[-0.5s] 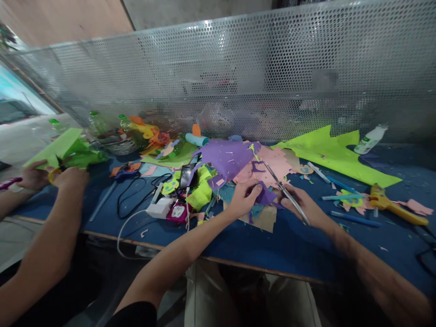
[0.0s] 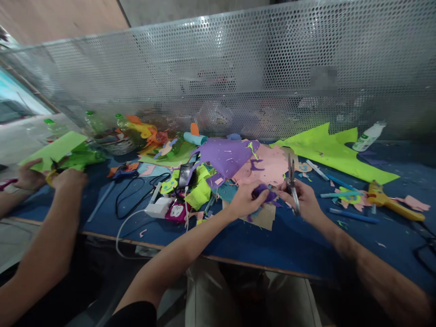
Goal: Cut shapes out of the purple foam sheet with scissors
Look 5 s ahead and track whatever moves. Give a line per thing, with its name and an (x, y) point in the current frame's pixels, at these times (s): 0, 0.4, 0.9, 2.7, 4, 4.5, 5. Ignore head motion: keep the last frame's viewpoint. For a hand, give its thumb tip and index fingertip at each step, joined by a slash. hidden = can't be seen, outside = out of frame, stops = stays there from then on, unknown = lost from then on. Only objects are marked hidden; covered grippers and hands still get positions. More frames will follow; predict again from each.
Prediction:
silver metal scissors: (292, 182) (289, 181) hidden (273, 197) (278, 188) (276, 193) (278, 193)
small purple foam piece: (264, 193) (255, 188) (254, 189) (254, 186) (255, 179) (258, 187) (260, 189)
left hand: (270, 192)/(267, 195) (264, 181)/(266, 190) (263, 183)/(262, 187) (259, 180)/(259, 185) (259, 177)/(256, 173) (263, 183)/(262, 190) (268, 185)/(264, 192)

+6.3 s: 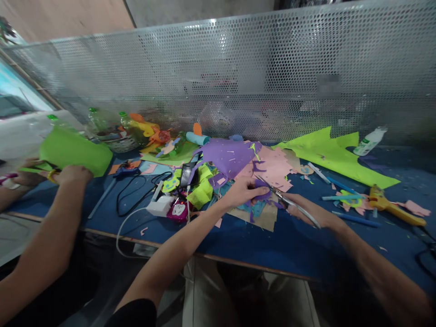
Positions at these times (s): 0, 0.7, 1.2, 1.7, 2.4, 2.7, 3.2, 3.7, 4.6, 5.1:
silver metal scissors: (281, 195) (285, 180) (289, 190) (283, 193) (283, 193) (283, 193) (283, 193) (292, 189) (288, 181) (288, 190)
small purple foam piece: (262, 189) (257, 185) (266, 181) (268, 183) (264, 173) (261, 173) (267, 181) (270, 181) (252, 171) (259, 175)
left hand: (270, 190)/(258, 198) (264, 183)/(262, 187) (269, 185)/(264, 181) (272, 189)/(262, 189) (260, 176)/(264, 166) (262, 177)/(259, 163) (272, 186)/(271, 179) (275, 186)/(268, 197) (259, 171)/(255, 168) (265, 175)/(263, 169)
right hand: (288, 210)/(278, 207) (280, 186)/(284, 187) (286, 183)/(286, 176) (276, 182)/(275, 170) (278, 181)/(283, 161) (276, 182)/(278, 164) (277, 181)/(274, 181) (288, 176)/(284, 182) (285, 182)/(289, 176) (279, 190)/(286, 191)

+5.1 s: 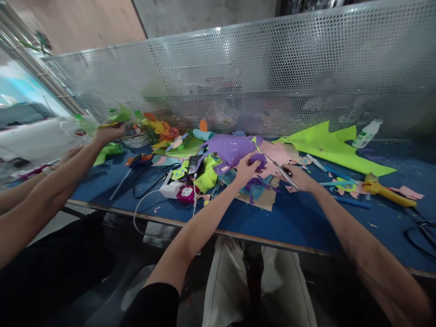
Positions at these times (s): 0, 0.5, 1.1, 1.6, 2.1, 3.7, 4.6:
silver metal scissors: (282, 172) (277, 169) (281, 171) (279, 170) (274, 168) (278, 173) (278, 173)
left hand: (262, 160)/(261, 157) (264, 158)/(264, 158) (266, 158)/(264, 158) (265, 157)/(261, 156) (264, 158)/(264, 157) (268, 164)/(263, 171) (267, 161)/(259, 170)
right hand: (277, 176)/(283, 177) (280, 177)/(280, 181) (279, 178)/(283, 180) (279, 176)/(282, 180) (280, 177)/(277, 180) (284, 181)/(280, 183) (285, 180)/(282, 183)

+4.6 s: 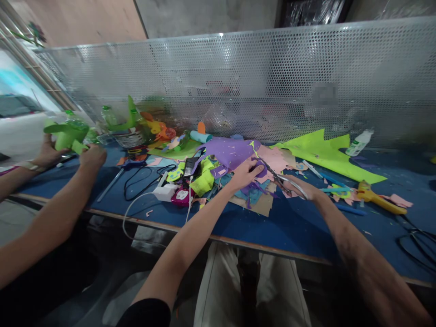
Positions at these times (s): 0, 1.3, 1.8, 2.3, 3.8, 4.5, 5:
silver metal scissors: (277, 178) (284, 165) (288, 163) (292, 161) (302, 160) (283, 166) (295, 163)
small purple foam piece: (259, 168) (266, 169) (267, 167) (269, 163) (281, 157) (261, 167) (264, 174)
left hand: (265, 166)/(257, 174) (270, 173)/(265, 166) (270, 169)/(264, 174) (271, 172)/(267, 178) (261, 165)/(260, 170) (268, 171)/(270, 161) (264, 177)/(273, 175)
right hand: (283, 185)/(280, 189) (274, 170)/(279, 169) unknown

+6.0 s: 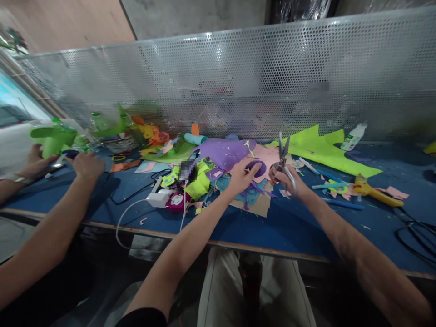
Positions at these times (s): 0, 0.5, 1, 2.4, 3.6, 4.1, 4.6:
silver metal scissors: (283, 163) (277, 177) (278, 176) (282, 166) (273, 174) stops
left hand: (261, 165)/(261, 164) (263, 168)/(263, 171) (265, 169)/(261, 174) (266, 170)/(261, 173) (259, 163)/(254, 171) stops
right hand: (277, 173)/(276, 176) (277, 186)/(275, 184) (275, 185)/(285, 187) (273, 170)/(279, 169) (268, 181)/(279, 184) unknown

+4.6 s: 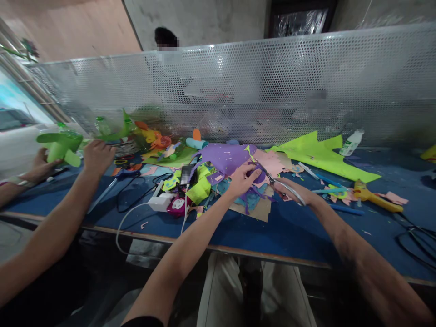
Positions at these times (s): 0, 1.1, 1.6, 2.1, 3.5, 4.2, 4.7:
silver metal scissors: (273, 181) (268, 179) (295, 162) hidden (268, 175) (271, 180) (271, 181)
left hand: (262, 170)/(257, 178) (259, 167)/(254, 177) (267, 173)/(260, 169) (262, 170)/(263, 170) (257, 165)/(256, 169) stops
right hand: (274, 186)/(277, 192) (267, 183)/(269, 192) (273, 171)/(276, 170) unknown

